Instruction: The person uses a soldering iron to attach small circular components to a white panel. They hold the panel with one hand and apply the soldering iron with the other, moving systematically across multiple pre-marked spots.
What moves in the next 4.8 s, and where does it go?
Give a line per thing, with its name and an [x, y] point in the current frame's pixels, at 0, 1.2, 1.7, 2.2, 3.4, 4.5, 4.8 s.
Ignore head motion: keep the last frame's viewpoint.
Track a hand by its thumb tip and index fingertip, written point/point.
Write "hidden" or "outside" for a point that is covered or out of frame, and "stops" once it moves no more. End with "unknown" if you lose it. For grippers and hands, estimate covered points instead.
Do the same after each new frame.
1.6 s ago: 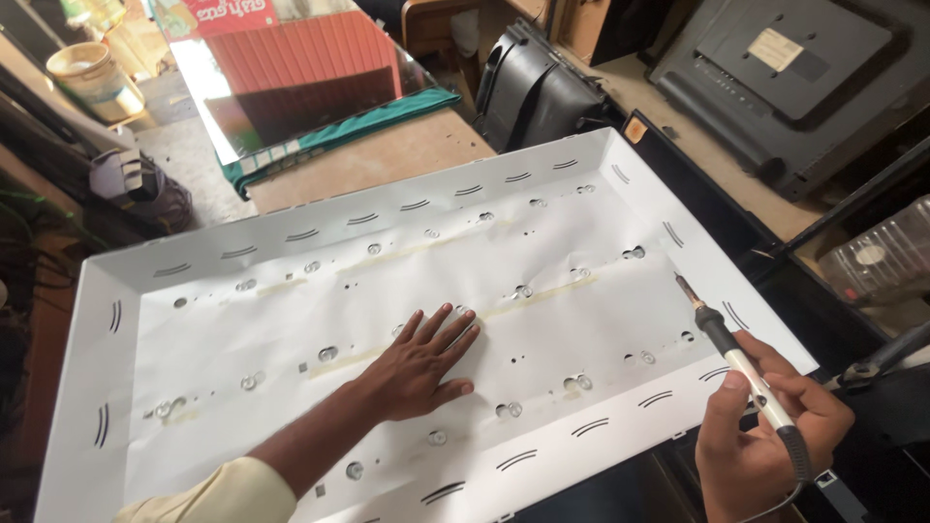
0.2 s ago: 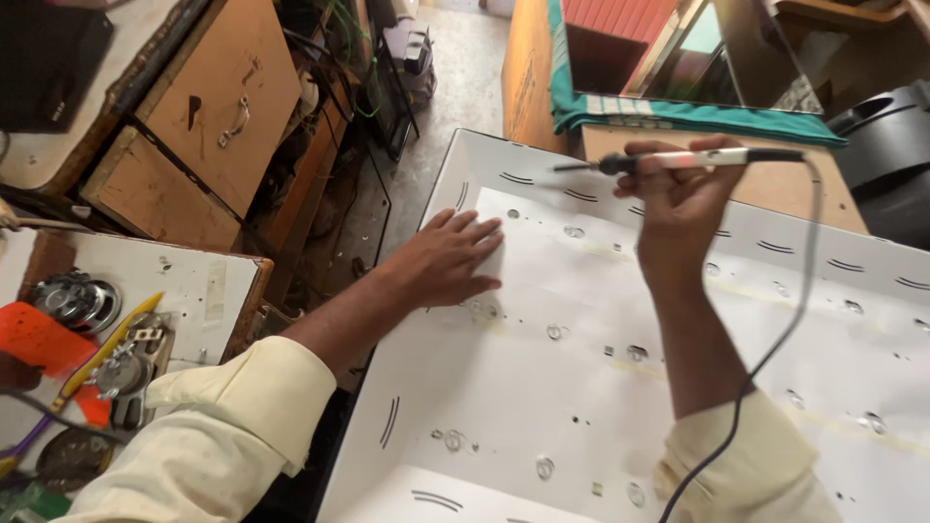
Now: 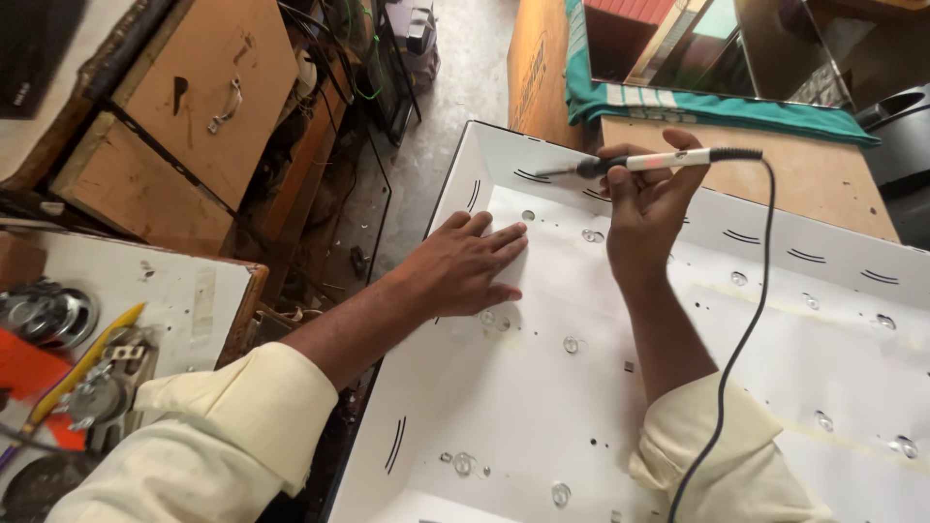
black and white soldering iron: [650, 161] [609, 169] [605, 167] [606, 167] [595, 169] stops
right hand: [617, 166]/[666, 135] [578, 181]/[633, 143] [573, 182]/[628, 141] [573, 183]/[625, 141] [564, 184]/[611, 143] [557, 184]/[598, 149] [556, 183]/[598, 150]

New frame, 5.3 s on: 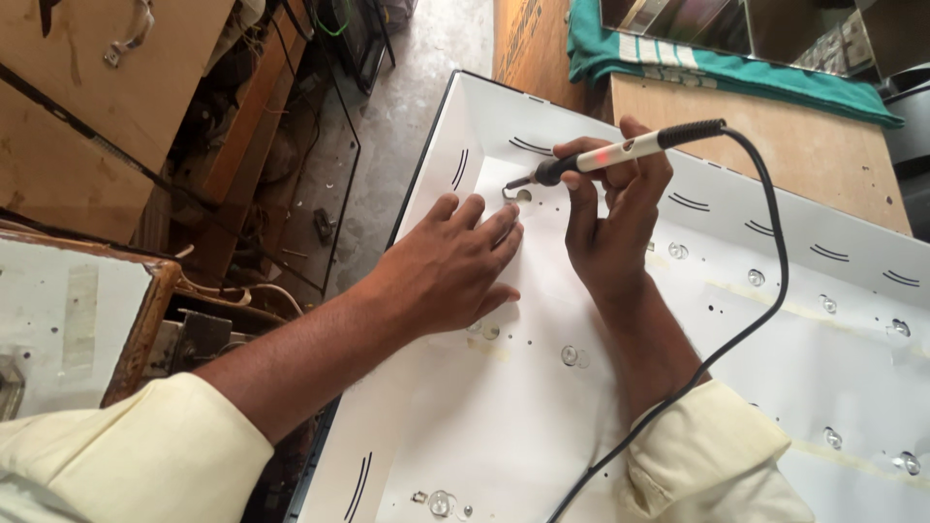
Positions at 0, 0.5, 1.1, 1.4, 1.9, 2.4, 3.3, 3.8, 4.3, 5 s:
black and white soldering iron: [607, 155] [611, 154] [615, 152] [615, 152] [620, 155] [643, 157] [674, 167] [671, 168] [647, 165] [621, 153]
left hand: [510, 297]/[506, 227] [510, 298]/[506, 228] [510, 298]/[506, 228] [511, 297]/[506, 228] [513, 298]/[509, 227] [509, 294]/[508, 224] [450, 134]/[462, 132] [497, 250]/[511, 209] [493, 251]/[509, 206] [497, 258]/[504, 205]
right hand: [567, 170]/[625, 129] [569, 168]/[628, 128] [573, 166]/[636, 122] [575, 165]/[635, 121] [580, 168]/[639, 124] [602, 166]/[667, 122] [635, 175]/[704, 138] [632, 174]/[703, 137] [607, 174]/[671, 132] [586, 166]/[640, 128]

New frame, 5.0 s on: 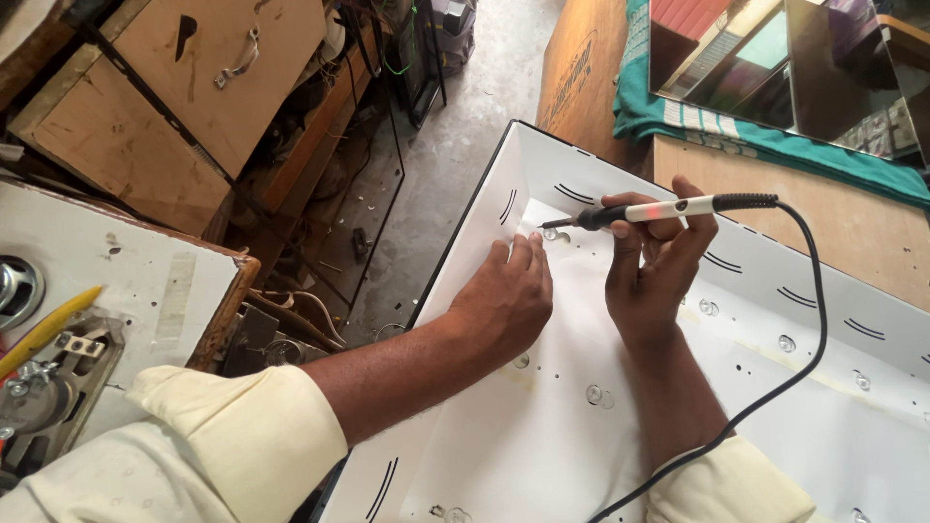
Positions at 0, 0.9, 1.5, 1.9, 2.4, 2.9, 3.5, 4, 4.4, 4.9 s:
black and white soldering iron: [654, 211] [650, 208] [653, 210] [652, 209] [653, 208] [648, 208] [651, 208] [668, 211] [684, 211] [695, 214]
left hand: [525, 295]/[535, 246] [526, 293]/[535, 250] [525, 294]/[532, 252] [525, 292]/[535, 250] [524, 293]/[533, 252] [525, 294]/[533, 251] [523, 295]/[534, 252] [523, 285]/[533, 249] [529, 223]/[523, 219] [513, 208]/[514, 214]
right hand: [620, 220]/[673, 191] [612, 217]/[667, 187] [616, 220]/[670, 187] [616, 219]/[670, 188] [617, 218]/[671, 189] [611, 216]/[664, 182] [614, 215]/[667, 186] [628, 216]/[688, 186] [645, 214]/[708, 190] [655, 216]/[720, 190]

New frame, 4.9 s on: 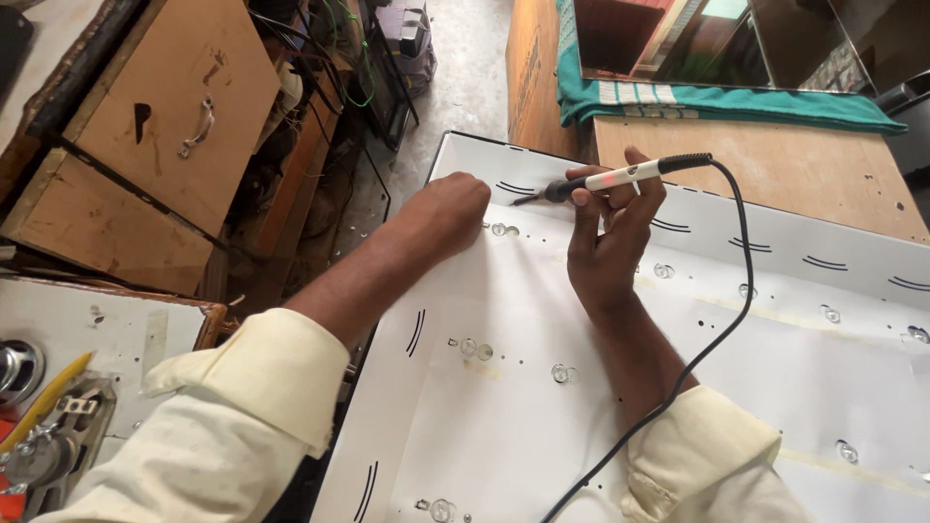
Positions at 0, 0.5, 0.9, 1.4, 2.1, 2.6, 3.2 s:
black and white soldering iron: [612, 179] [606, 179] [597, 180] [592, 179] [588, 180] [601, 177] [623, 179]
left hand: [465, 210]/[468, 215] [478, 213]/[474, 221] [470, 210]/[468, 223] [475, 206]/[470, 220] [475, 208]/[471, 221] [468, 199]/[467, 211] [393, 140]/[405, 148]
right hand: [578, 189]/[628, 152] [575, 189]/[621, 156] [564, 189]/[604, 169] [559, 189]/[599, 173] [555, 190]/[595, 173] [570, 185]/[611, 169] [595, 180]/[636, 168]

